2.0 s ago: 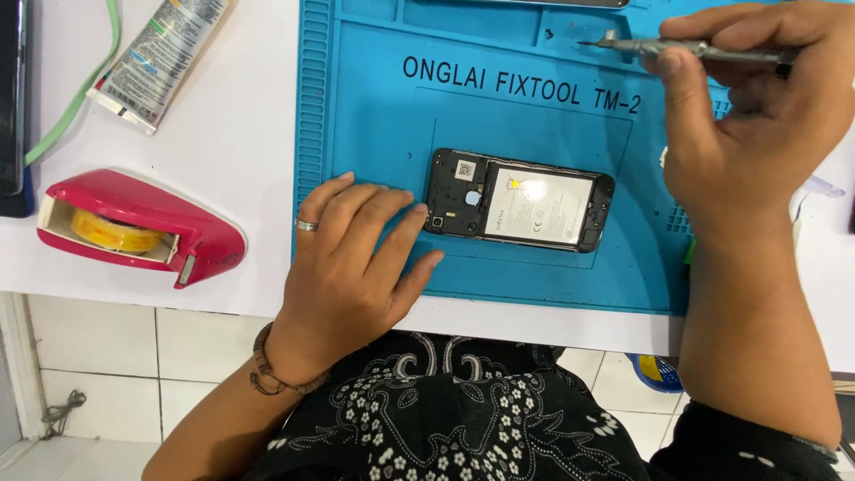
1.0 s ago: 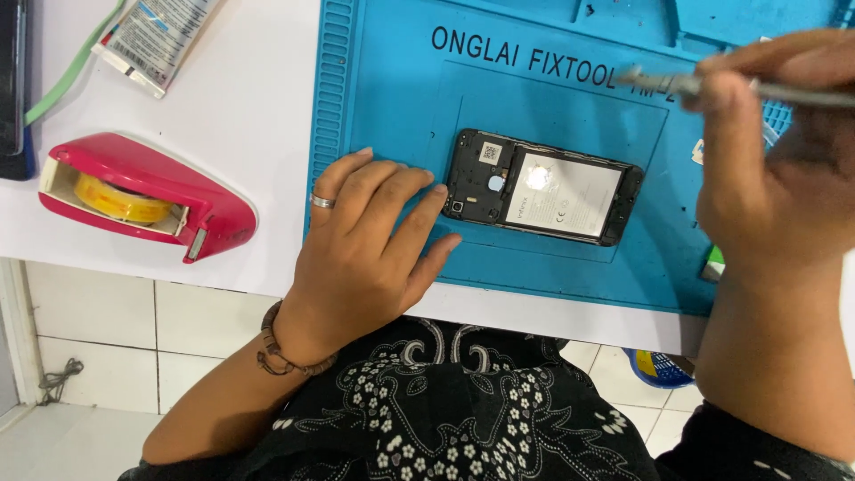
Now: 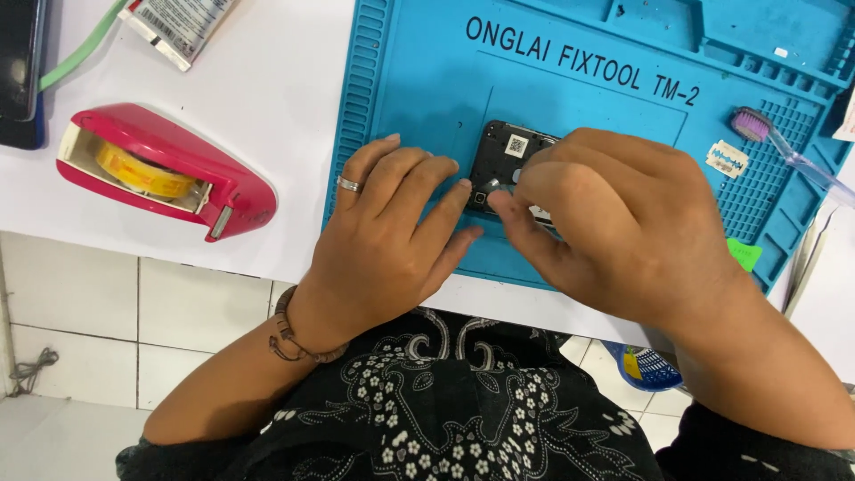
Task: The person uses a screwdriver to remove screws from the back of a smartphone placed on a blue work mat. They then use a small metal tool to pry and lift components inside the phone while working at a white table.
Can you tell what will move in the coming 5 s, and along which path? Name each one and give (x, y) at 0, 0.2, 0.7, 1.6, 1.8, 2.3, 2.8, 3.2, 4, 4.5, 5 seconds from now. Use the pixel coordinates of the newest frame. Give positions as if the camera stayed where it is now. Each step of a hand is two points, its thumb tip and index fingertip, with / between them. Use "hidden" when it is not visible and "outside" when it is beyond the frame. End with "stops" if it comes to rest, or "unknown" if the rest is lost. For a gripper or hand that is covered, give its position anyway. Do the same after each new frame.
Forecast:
silver precision screwdriver: (505, 188) (495, 189) (549, 185) outside outside (811, 111) (734, 66) (771, 94) (763, 108) (744, 113) (742, 106)
left hand: (482, 221)/(464, 189) (479, 219)/(465, 190) (483, 225)/(464, 187) (680, 23)/(672, 41) (652, 6)/(653, 35) (618, 49)/(605, 50) (587, 74)/(582, 65) (607, 91)/(622, 32) (572, 63)/(521, 84) (555, 66)/(545, 69) (552, 46)/(496, 76)
right hand: (498, 190)/(537, 194) (482, 205)/(527, 212) (507, 181)/(552, 165) outside outside (807, 97)/outside (719, 60)/(758, 72) (757, 76)/(829, 94) (746, 98)/(794, 109) (731, 103)/(796, 113) (732, 94)/(790, 101)

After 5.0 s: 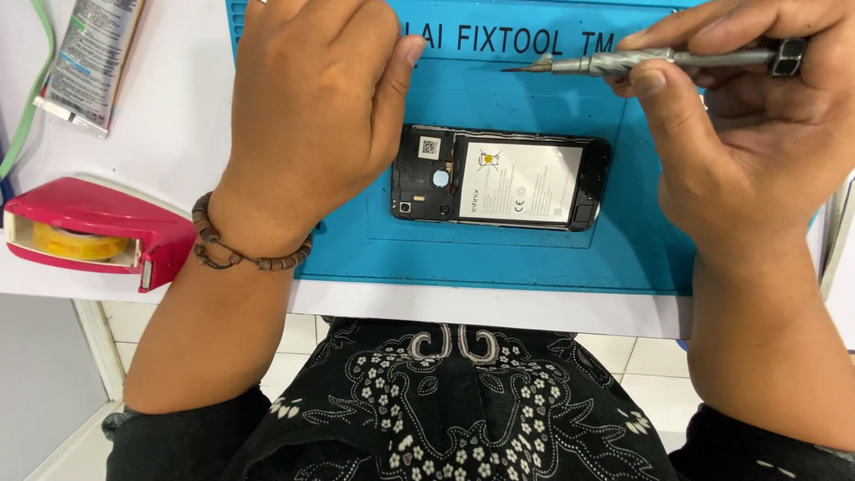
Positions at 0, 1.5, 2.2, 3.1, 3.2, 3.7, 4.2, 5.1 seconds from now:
silver precision screwdriver: (661, 61) (672, 117) (481, 139) (439, 169) (425, 181) (397, 185) (401, 173) (407, 153)
left hand: (413, 31)/(366, 77) (489, 117)/(499, 114) (428, 260)/(380, 183) (430, 241)/(390, 188) (426, 247)/(390, 189) (425, 252)/(389, 195) (429, 235)/(389, 199) (426, 241)/(394, 190)
right hand: (650, 47)/(718, 46) (670, 112)/(753, 113) (455, 140)/(476, 124) (399, 177)/(440, 150) (376, 202)/(432, 162) (366, 181)/(423, 168) (395, 157)/(399, 158) (399, 148)/(397, 133)

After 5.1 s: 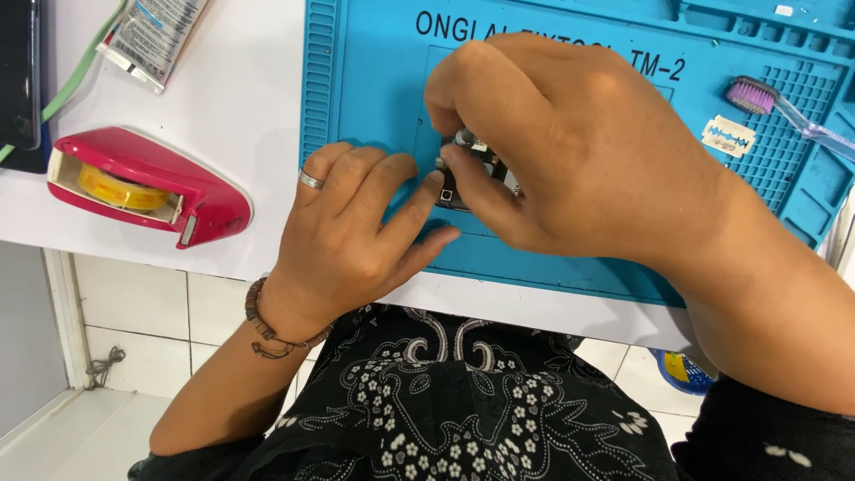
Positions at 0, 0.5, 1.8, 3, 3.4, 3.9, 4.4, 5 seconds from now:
silver precision screwdriver: (461, 140) (468, 135) (466, 135) (460, 152) (457, 157) hidden hidden hidden
right hand: (452, 137)/(458, 120) (444, 131)/(465, 115) (447, 130)/(465, 115) (420, 144)/(472, 124) (411, 142)/(477, 129) (430, 135)/(481, 143) (450, 127)/(475, 143) (435, 127)/(474, 135)

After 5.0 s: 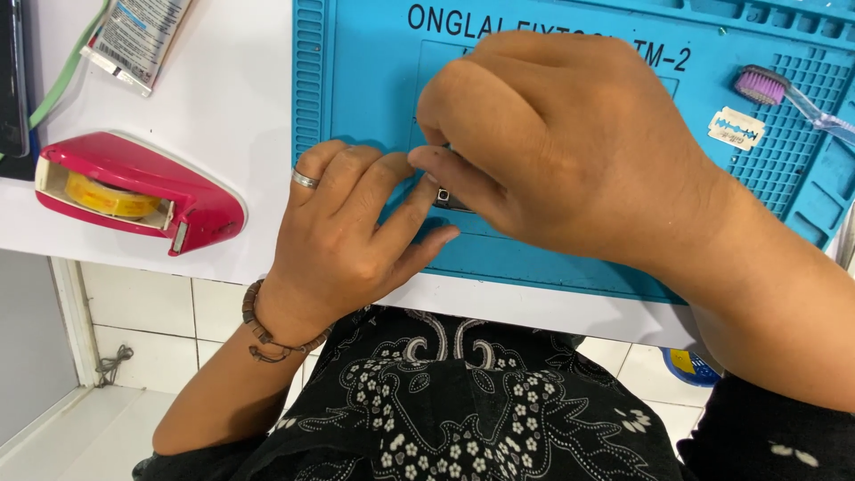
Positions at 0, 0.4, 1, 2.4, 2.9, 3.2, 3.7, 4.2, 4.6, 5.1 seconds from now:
left hand: (458, 228)/(430, 181) (461, 229)/(430, 182) (459, 230)/(431, 181) (459, 225)/(427, 189) (460, 226)/(428, 186) (458, 230)/(417, 198) (459, 229)/(419, 197) (459, 226)/(423, 193) stops
right hand: (425, 124)/(465, 132) (455, 142)/(449, 130) (452, 146)/(453, 140) (433, 120)/(494, 173) (440, 125)/(484, 163) (415, 151)/(464, 135) (416, 158)/(467, 128) (410, 159)/(476, 146) (415, 140)/(489, 156) (434, 127)/(497, 169)

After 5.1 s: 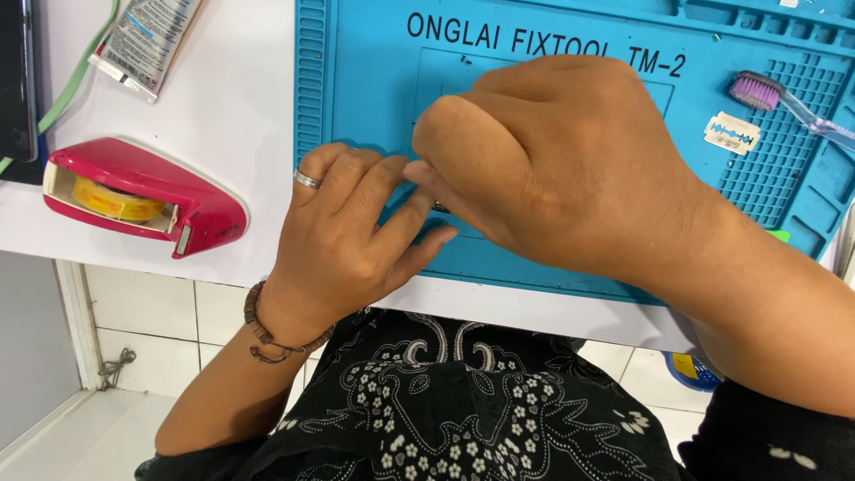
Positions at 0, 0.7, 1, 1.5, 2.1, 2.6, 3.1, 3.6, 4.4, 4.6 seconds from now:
right hand: (432, 129)/(493, 170) (411, 144)/(484, 166) (459, 133)/(466, 159) (459, 136)/(464, 164) (430, 132)/(484, 175) (453, 135)/(465, 162) (456, 141)/(455, 154) (416, 159)/(465, 150) (455, 129)/(486, 170) (411, 150)/(496, 165)

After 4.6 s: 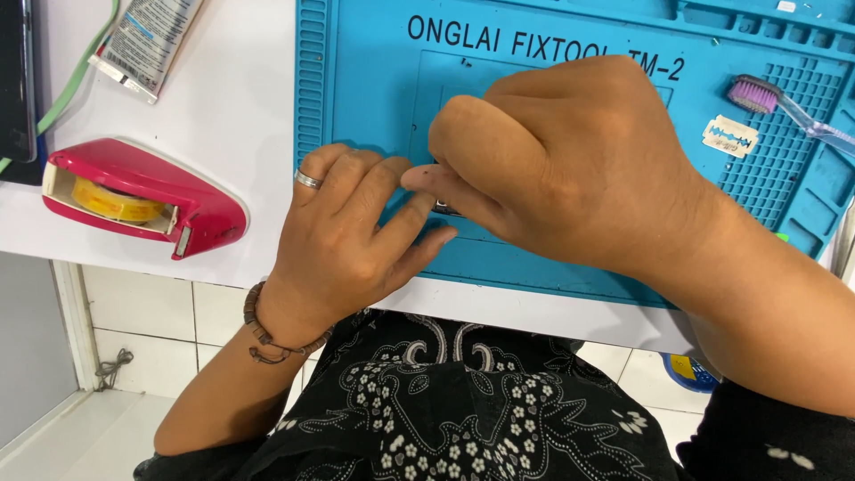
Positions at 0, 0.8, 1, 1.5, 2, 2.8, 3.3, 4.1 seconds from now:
silver precision screwdriver: hidden (450, 168) (451, 164) (454, 155) (459, 154) (463, 157) (460, 154) (457, 167)
right hand: (411, 151)/(495, 166) (423, 160)/(464, 148) (448, 133)/(458, 152) (459, 143)/(456, 138) (428, 159)/(460, 139) (451, 133)/(471, 146) (427, 173)/(465, 133) (400, 192)/(474, 143)

